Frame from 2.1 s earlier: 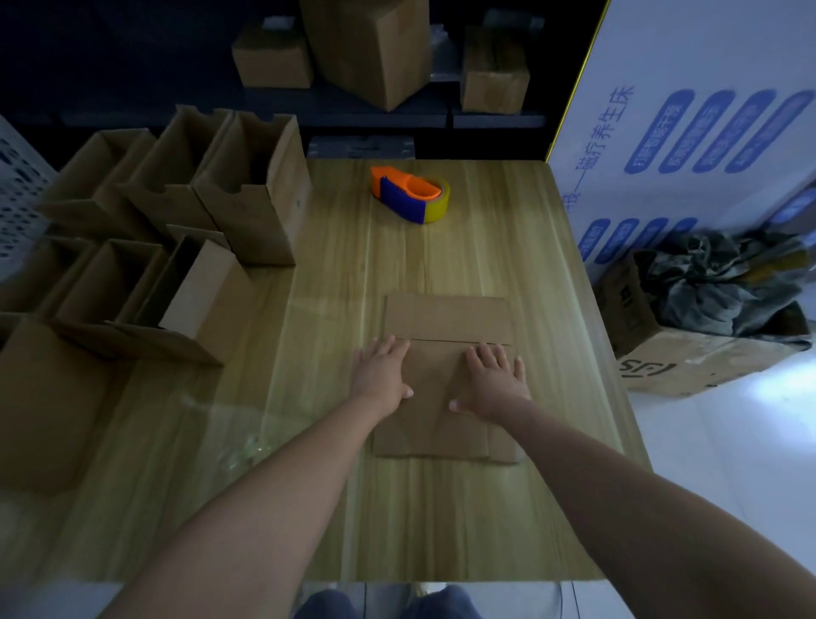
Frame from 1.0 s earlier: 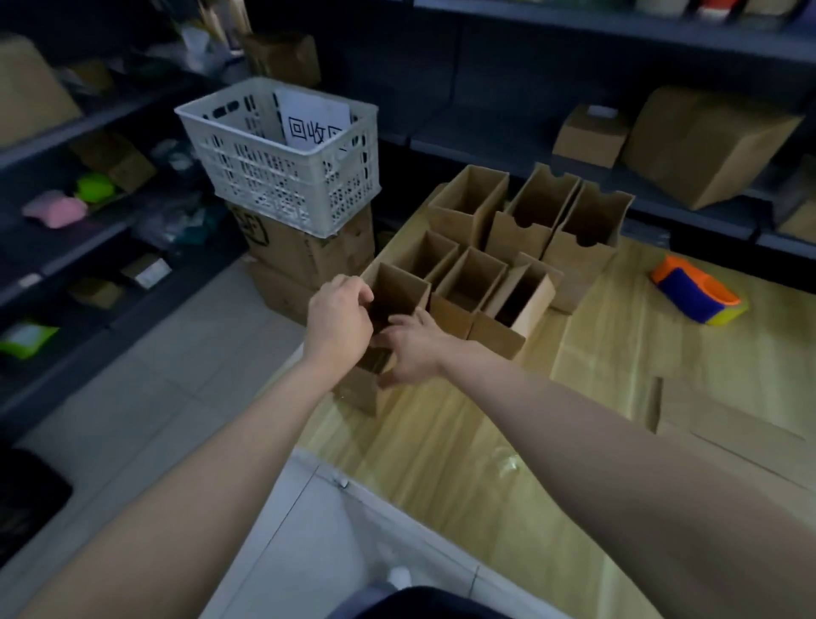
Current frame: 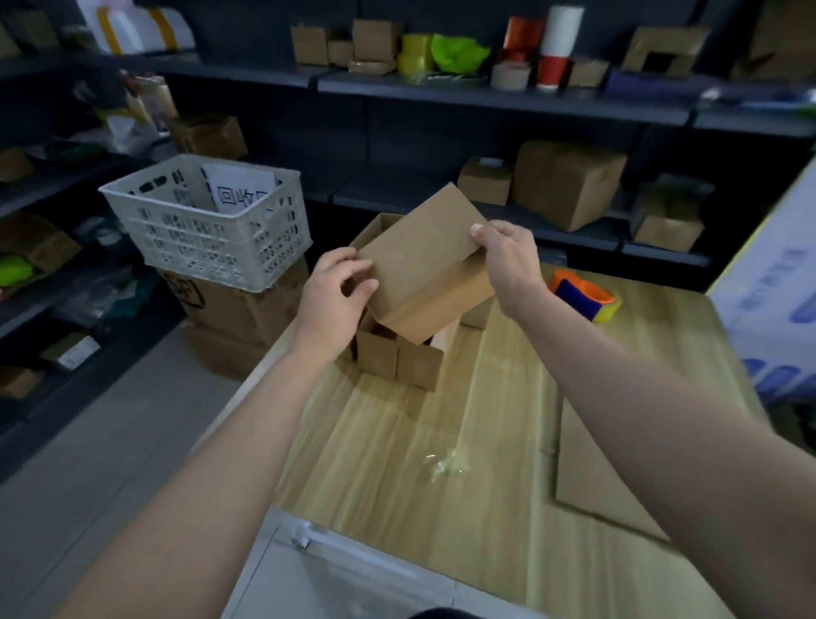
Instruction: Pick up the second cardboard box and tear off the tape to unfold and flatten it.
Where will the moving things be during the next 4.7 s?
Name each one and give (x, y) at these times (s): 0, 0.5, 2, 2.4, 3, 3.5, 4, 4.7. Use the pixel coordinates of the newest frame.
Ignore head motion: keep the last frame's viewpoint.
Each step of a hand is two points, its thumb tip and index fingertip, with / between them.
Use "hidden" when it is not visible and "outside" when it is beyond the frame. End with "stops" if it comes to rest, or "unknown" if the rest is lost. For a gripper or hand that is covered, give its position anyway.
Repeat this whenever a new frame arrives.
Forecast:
large brown cardboard box: (427, 264) (592, 337) (615, 422) (623, 429) (607, 432) (589, 401) (596, 414) (598, 415)
clear tape strip: hidden hidden hidden hidden hidden (572, 373) (592, 385) (590, 377)
left hand: (372, 278)/(367, 257) (529, 332)/(524, 332) (588, 398)/(583, 383) (589, 404)/(597, 405) (564, 387)/(546, 354) (543, 362)/(527, 329) (607, 381)/(557, 363) (557, 365)/(552, 365)
right hand: (475, 221)/(463, 230) (656, 303)/(672, 322) (654, 382)/(675, 396) (668, 396)/(691, 414) (577, 442)/(577, 365) (586, 413)/(625, 332) (597, 425)/(651, 358) (590, 446)/(624, 360)

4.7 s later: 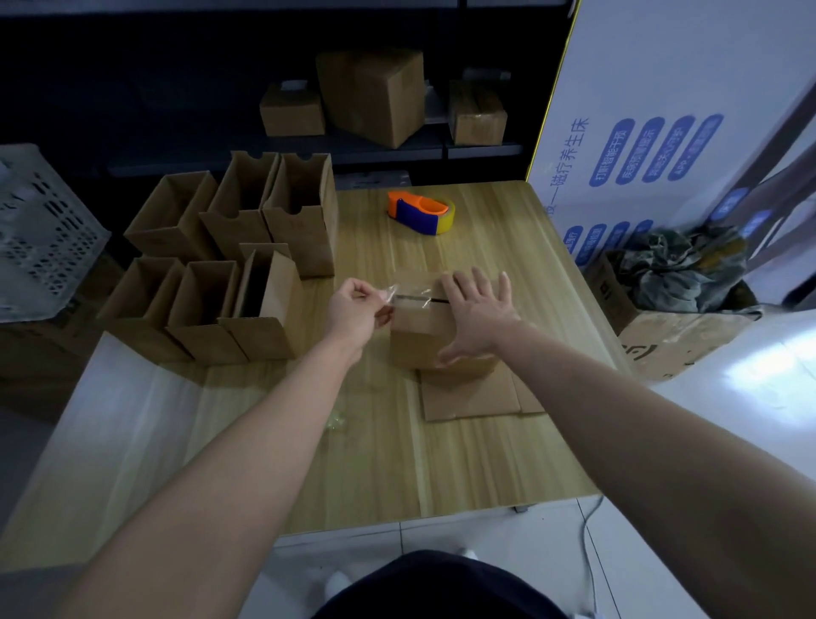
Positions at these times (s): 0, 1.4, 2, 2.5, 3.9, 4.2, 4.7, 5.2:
large brown cardboard box: (440, 325) (423, 299) (418, 323) (399, 323) (389, 337) (369, 313) (361, 296) (360, 295)
clear tape strip: (405, 297) (280, 314) (338, 415) (342, 415) (330, 415) stops
left hand: (385, 293)/(377, 296) (250, 301)/(248, 294) (333, 424)/(337, 415) (328, 398)/(325, 379) (355, 326)/(331, 298) (350, 299)/(288, 271) (323, 282)/(319, 293) (305, 281)/(319, 282)
right hand: (435, 358)/(445, 267) (432, 322)/(447, 240) (432, 340)/(440, 258) (407, 340)/(408, 260) (415, 280)/(425, 284) (405, 265)/(406, 260) (390, 246)/(402, 248) (399, 284)/(430, 246)

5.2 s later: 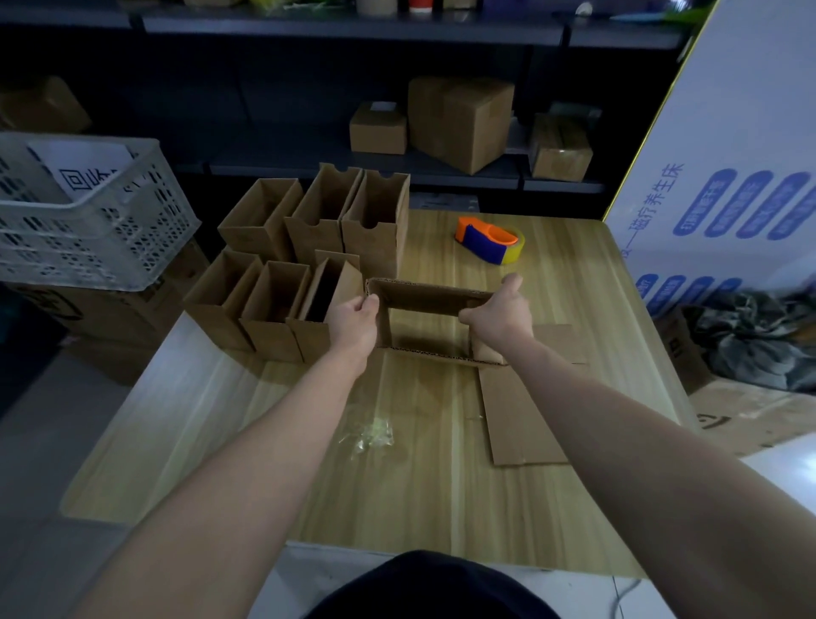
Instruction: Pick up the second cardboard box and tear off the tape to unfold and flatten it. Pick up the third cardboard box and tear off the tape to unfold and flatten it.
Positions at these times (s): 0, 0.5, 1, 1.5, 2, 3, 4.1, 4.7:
large brown cardboard box: (431, 322) (443, 320) (512, 349) (542, 394) (556, 390) (578, 357) stops
brown cardboard box with flaps: (325, 304) (325, 304) (325, 304) (325, 304) (325, 304) (325, 304) (387, 294) (419, 319)
left hand: (374, 297)/(387, 300) (363, 271)/(370, 265) (453, 359)/(451, 350) (500, 399)/(482, 390) (518, 383)/(487, 361) (428, 303)/(426, 296) (368, 308)/(325, 248) (409, 341)/(397, 268)
right hand: (464, 313)/(501, 279) (475, 287)/(502, 283) (567, 328)/(571, 331) (583, 396)/(589, 379) (589, 394)/(605, 388) (461, 297)/(460, 274) (412, 240)/(409, 248) (435, 345)/(429, 257)

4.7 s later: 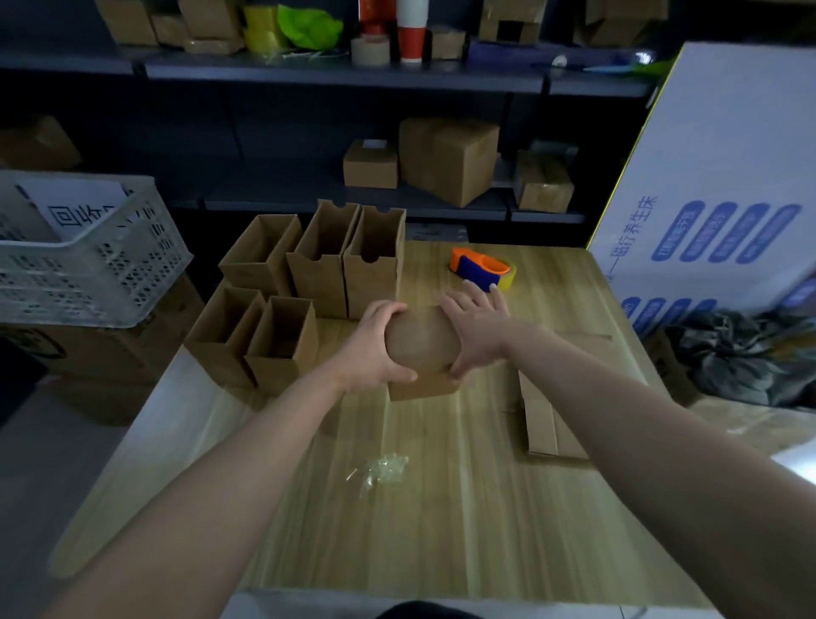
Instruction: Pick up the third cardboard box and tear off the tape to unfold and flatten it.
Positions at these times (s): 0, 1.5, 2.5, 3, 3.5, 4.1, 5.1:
brown cardboard box with flaps: (425, 351) (439, 382) (444, 359) (441, 365) (440, 366) (429, 356) (450, 378)
clear tape strip with paper residue: hidden hidden (408, 350) (418, 366) (448, 357) (395, 344) (427, 340)
left hand: (421, 375)/(406, 304) (407, 366)/(411, 363) (390, 320)/(389, 327) (412, 362)/(414, 353) (439, 354)/(434, 344) (370, 323)/(370, 313) (422, 328)/(421, 338)
right hand: (445, 377)/(434, 292) (445, 410)/(439, 336) (463, 389)/(473, 321) (467, 401)/(477, 332) (437, 390)/(447, 302) (452, 383)/(457, 307) (432, 396)/(450, 314)

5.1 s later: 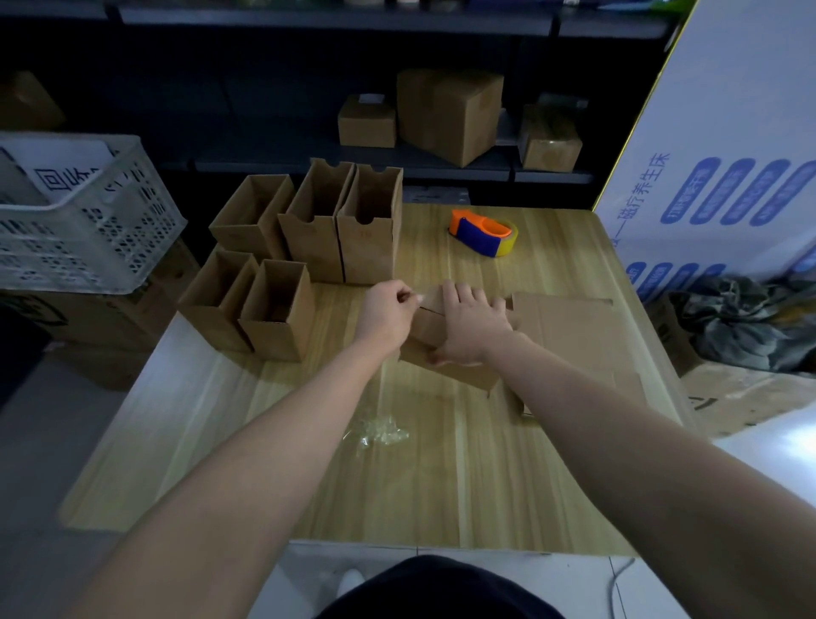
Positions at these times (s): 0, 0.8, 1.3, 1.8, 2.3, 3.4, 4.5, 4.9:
brown cardboard box with flaps: (446, 342) (466, 327) (459, 351) (447, 348) (427, 345) (414, 351) (413, 358) (397, 300)
clear tape strip with paper residue: (418, 300) (371, 398) (393, 434) (373, 428) (382, 430) (363, 411) stops
left hand: (416, 289)/(415, 299) (366, 382)/(363, 364) (409, 435)/(392, 424) (364, 414)/(372, 412) (376, 426)/(371, 395) (392, 320)/(391, 319) (391, 342)/(374, 321) (363, 293)/(369, 302)
right hand: (426, 358)/(445, 275) (475, 354)/(493, 279) (468, 372)/(473, 295) (453, 369)/(457, 292) (439, 365)/(445, 288) (411, 336)/(425, 301) (393, 309)/(401, 334) (412, 295)/(461, 256)

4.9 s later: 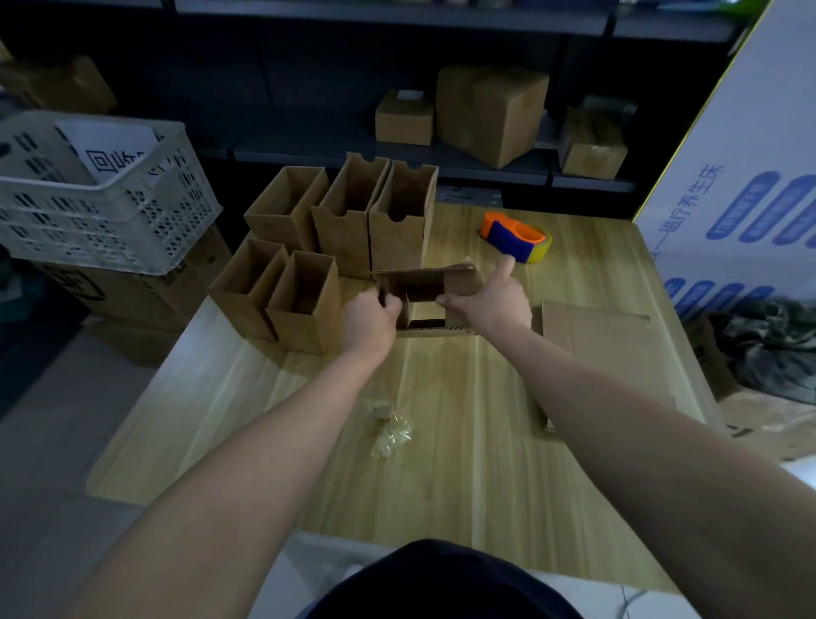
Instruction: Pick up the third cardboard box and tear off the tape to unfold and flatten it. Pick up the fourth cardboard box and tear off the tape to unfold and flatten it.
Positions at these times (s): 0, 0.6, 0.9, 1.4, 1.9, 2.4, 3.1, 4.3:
brown cardboard box with flaps: (427, 301) (423, 306) (441, 311) (462, 339) (484, 352) (477, 358) stops
small brown cardboard box: (305, 300) (305, 300) (305, 300) (305, 300) (305, 300) (305, 300) (315, 292) (391, 289)
left hand: (391, 292)/(397, 301) (357, 279)/(359, 272) (368, 283)/(375, 274) (387, 286)/(397, 317) (467, 335)/(436, 331) (438, 370)/(434, 345) (294, 285)/(302, 272) (370, 325)/(353, 253)
right hand: (441, 298)/(495, 261) (468, 317)/(455, 302) (475, 279)/(496, 280) (516, 329)/(525, 340) (522, 353)/(528, 355) (528, 353)/(526, 344) (318, 304)/(320, 278) (400, 315)/(384, 223)

